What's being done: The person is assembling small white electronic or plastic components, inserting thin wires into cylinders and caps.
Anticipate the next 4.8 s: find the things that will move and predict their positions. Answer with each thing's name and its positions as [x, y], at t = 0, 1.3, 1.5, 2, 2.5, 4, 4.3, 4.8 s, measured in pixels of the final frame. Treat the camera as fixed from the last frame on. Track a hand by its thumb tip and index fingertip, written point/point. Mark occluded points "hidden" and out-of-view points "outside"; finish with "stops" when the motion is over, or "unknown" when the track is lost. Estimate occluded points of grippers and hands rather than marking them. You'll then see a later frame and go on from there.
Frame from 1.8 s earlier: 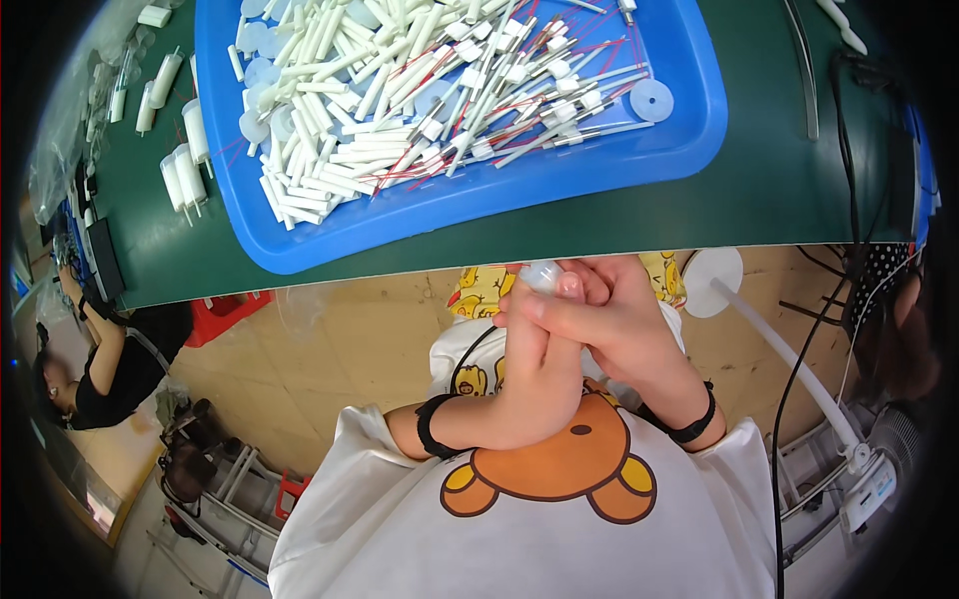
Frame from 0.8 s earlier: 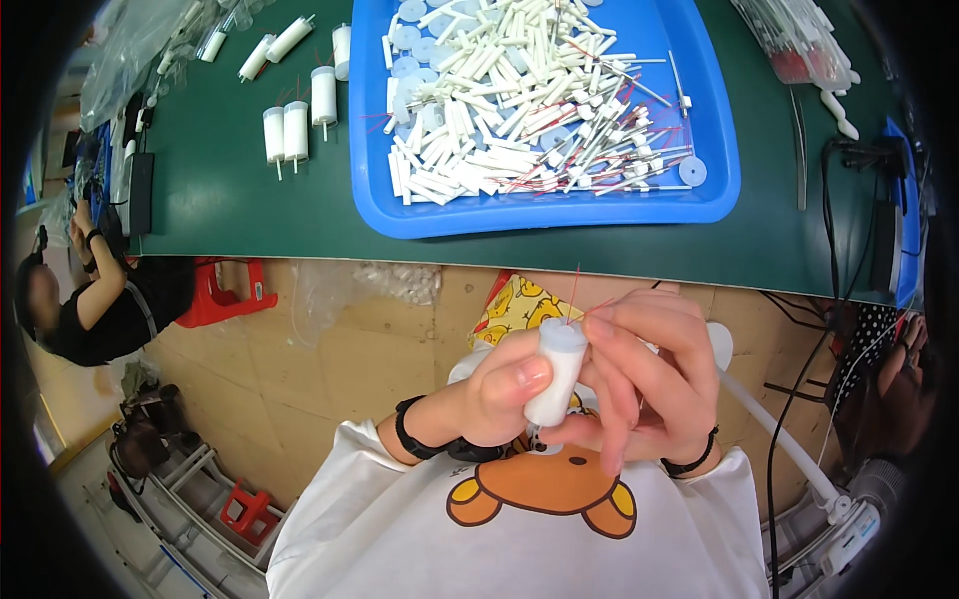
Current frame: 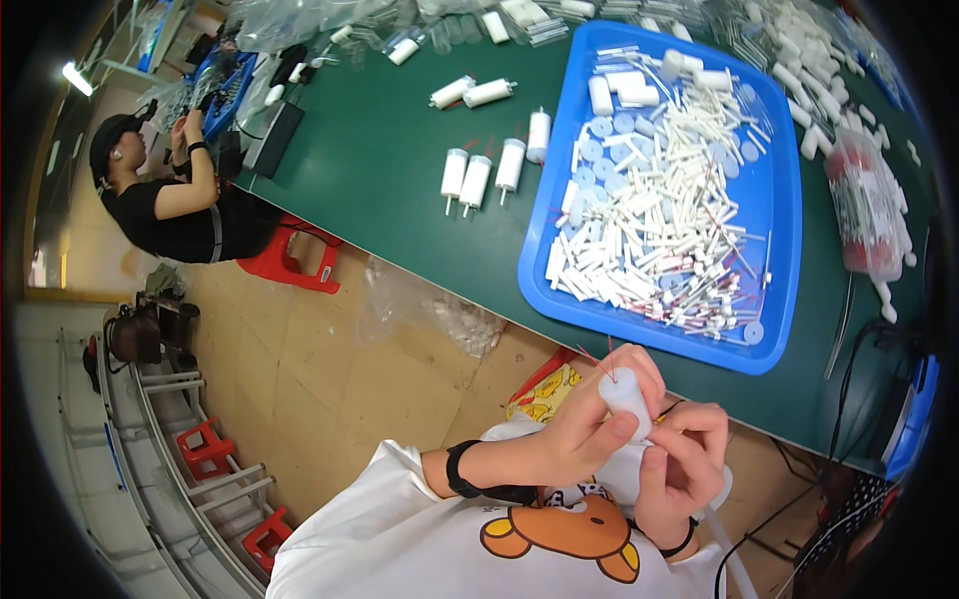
white cylinder with translucent cap: [625, 401] [461, 163] [326, 215] [414, 284] [424, 287] hidden hidden hidden
pair of white capped cylinders: [465, 177] [437, 143] [342, 234] hidden hidden hidden hidden hidden
large clear plastic bag of white cylinders: [435, 314] [435, 314] [435, 314] [435, 314] [435, 314] [404, 301] [406, 297] [407, 368]
left hand: [625, 421]/[651, 406] [460, 187]/[446, 151] [343, 230]/[330, 203] [417, 293]/[410, 277] [441, 300]/[427, 293] [478, 319]/[469, 312] [456, 327]/[457, 325] [442, 400]/[446, 389]
right hand: [635, 449]/[646, 432] [710, 394]/[711, 382] [708, 390]/[706, 379] [715, 364]/[720, 363] [714, 365]/[725, 356] [724, 385]/[738, 372] [724, 366]/[731, 355] [529, 412]/[526, 396]

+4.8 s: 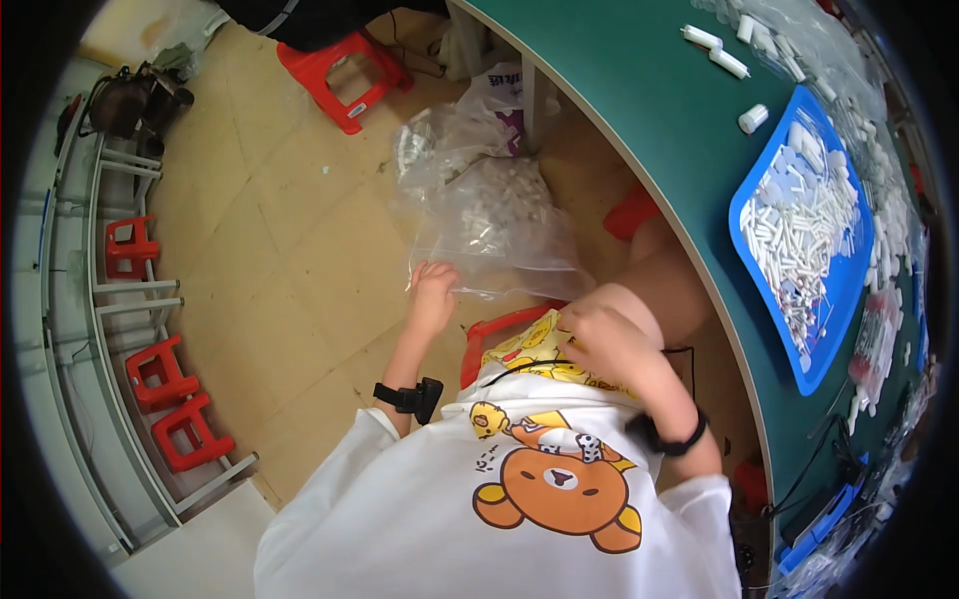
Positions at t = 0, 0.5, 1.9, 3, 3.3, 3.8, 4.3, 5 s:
large clear plastic bag of white cylinders: [494, 229] [479, 243] [496, 239] [499, 251] [477, 247] [489, 244] [493, 246] [484, 257]
left hand: [446, 290]/[456, 281] [446, 321]/[458, 318] [411, 229]/[423, 237] [429, 218]/[434, 244] [439, 233]/[445, 257] [467, 307]/[424, 292] [520, 293]/[510, 304] [381, 288]/[395, 301]
right hand: [564, 345]/[566, 326] [576, 212]/[579, 205] [597, 244]/[614, 236] [594, 250]/[603, 258] [540, 243]/[546, 211] [575, 200]/[572, 207] [578, 199]/[570, 208] [585, 205]/[591, 208]

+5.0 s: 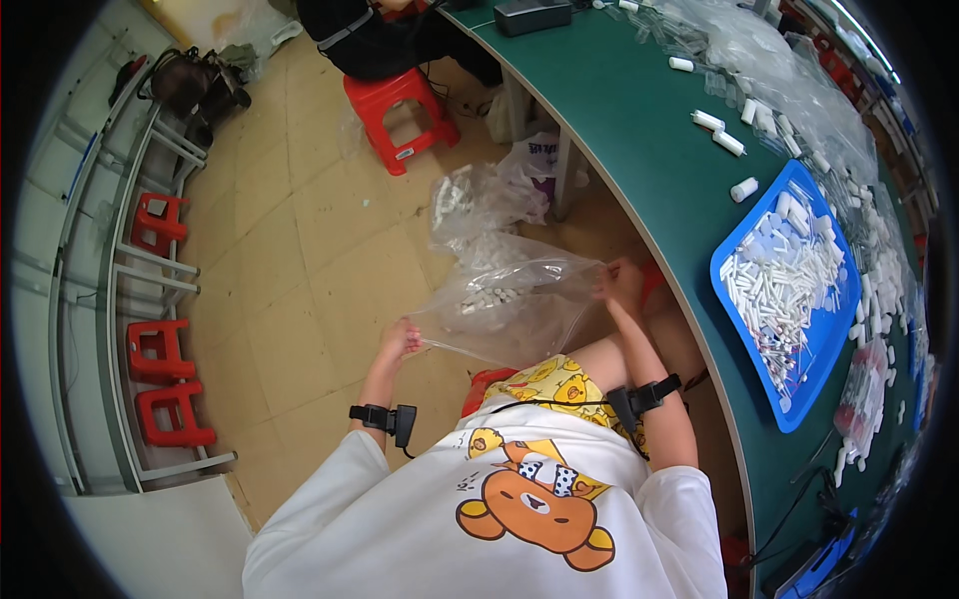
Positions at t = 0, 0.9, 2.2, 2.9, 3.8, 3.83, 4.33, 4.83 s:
bunch of three white capped cylinders: [728, 147] [728, 147] [728, 147] [728, 147] [717, 160] [720, 162] [717, 166] [509, 325]
small clear plastic bag of white parts: [474, 201] [474, 201] [464, 194] [516, 218] stops
left hand: [405, 315]/[415, 329] [415, 361]/[413, 353] [412, 178]/[418, 181] [539, 132]/[496, 88] [733, 195]/[721, 152] [733, 198]/[721, 155] [717, 190]/[718, 162] [506, 340]/[510, 321]
right hand: [599, 267]/[605, 270] [582, 303]/[593, 300] [579, 314]/[590, 314] [563, 308]/[572, 305] [544, 296]/[552, 289] [544, 296]/[552, 289] [546, 297]/[555, 289] [544, 287]/[557, 288]

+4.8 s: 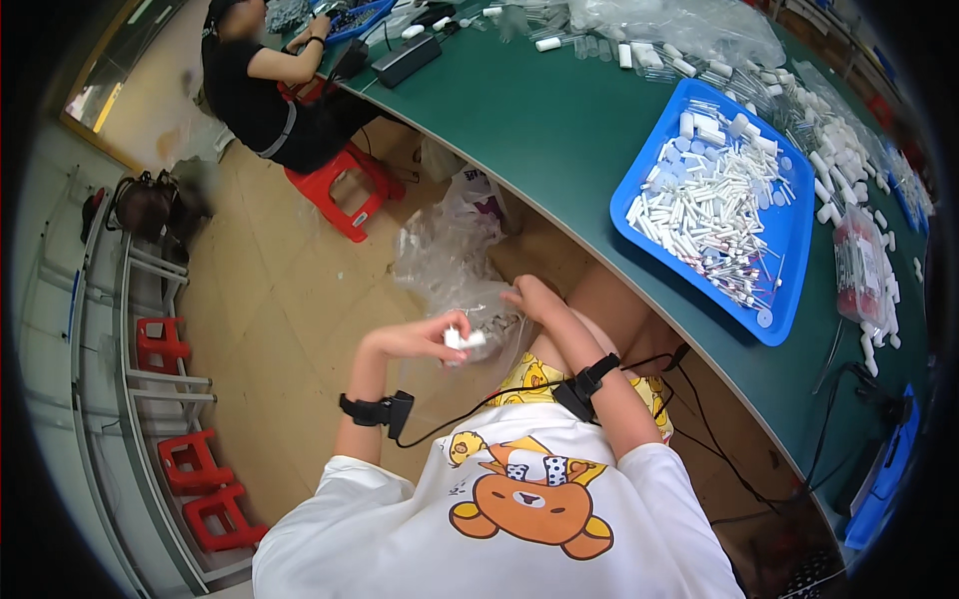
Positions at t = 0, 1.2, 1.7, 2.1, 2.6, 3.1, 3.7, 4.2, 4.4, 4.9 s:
blue plastic tray of parts: [719, 207] [719, 207] [719, 207] [719, 207] [719, 207] [719, 207] [719, 207] [727, 219] [732, 224] [752, 262]
left hand: [464, 354]/[465, 336] [609, 276]/[630, 249] [707, 447]/[777, 433] [819, 422]/[887, 400] [786, 380]/[833, 339] [781, 375]/[816, 331] [781, 364]/[806, 320] [781, 353]/[802, 305] [776, 348]/[794, 300] [751, 315]/[765, 273]
right hand: [502, 298]/[517, 295] [717, 345]/[724, 331] [752, 351]/[776, 337] [741, 346]/[761, 330] [746, 355]/[765, 338] unknown

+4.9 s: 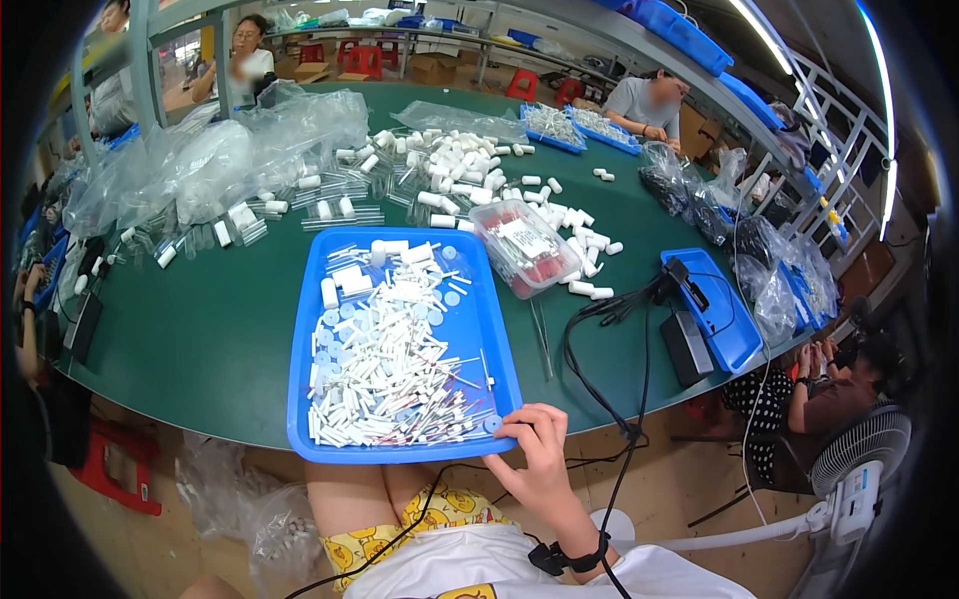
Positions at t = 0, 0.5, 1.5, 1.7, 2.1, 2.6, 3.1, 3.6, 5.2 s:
thin metal rod with red wires: hidden hidden [460, 368] [462, 374] [471, 392] [480, 400] [459, 401] [437, 425] [437, 413]
left hand: [290, 483]/[281, 440] [201, 432]/[205, 398] [365, 372]/[372, 354] [364, 374]/[375, 356] [375, 373]/[383, 361] [421, 426]/[414, 416] [412, 425]/[405, 416] [411, 439]/[405, 426] [389, 405]/[390, 378]
right hand: [486, 453]/[502, 434] [465, 406]/[466, 387] [460, 383]/[466, 366] [463, 392]/[463, 376] [487, 379]/[484, 369] [504, 383]/[506, 373] [474, 398]/[480, 382] [437, 443]/[431, 409] [447, 426]/[440, 398]

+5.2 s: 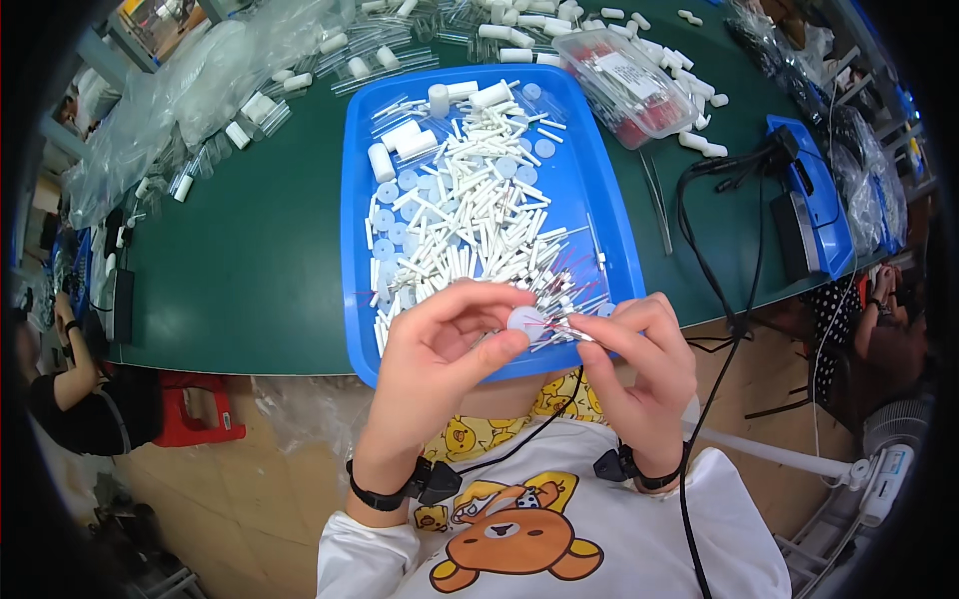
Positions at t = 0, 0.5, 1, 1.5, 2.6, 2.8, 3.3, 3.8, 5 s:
thin metal rod with red wires: [577, 334] [571, 341] [572, 339] [559, 360] [544, 376] [546, 380] hidden hidden [617, 352]
round translucent cap: [526, 323] [514, 338] [514, 347] [501, 343] [522, 373] [526, 384] [522, 392] [550, 384] [637, 320]
left hand: [516, 332]/[512, 291] [517, 365]/[515, 310] [525, 379]/[511, 325] [510, 368]/[502, 315] [530, 402]/[524, 349] [536, 411]/[522, 370] [526, 406]/[520, 379] [513, 376]/[497, 293] [430, 132]/[427, 98]
right hand: [587, 347]/[584, 318] [583, 349]/[575, 327] [583, 346]/[579, 322] [578, 372]/[561, 346] [554, 389]/[557, 357] [550, 396]/[556, 368] [543, 387]/[529, 380] [568, 389]/[554, 357] [624, 334]/[642, 305]

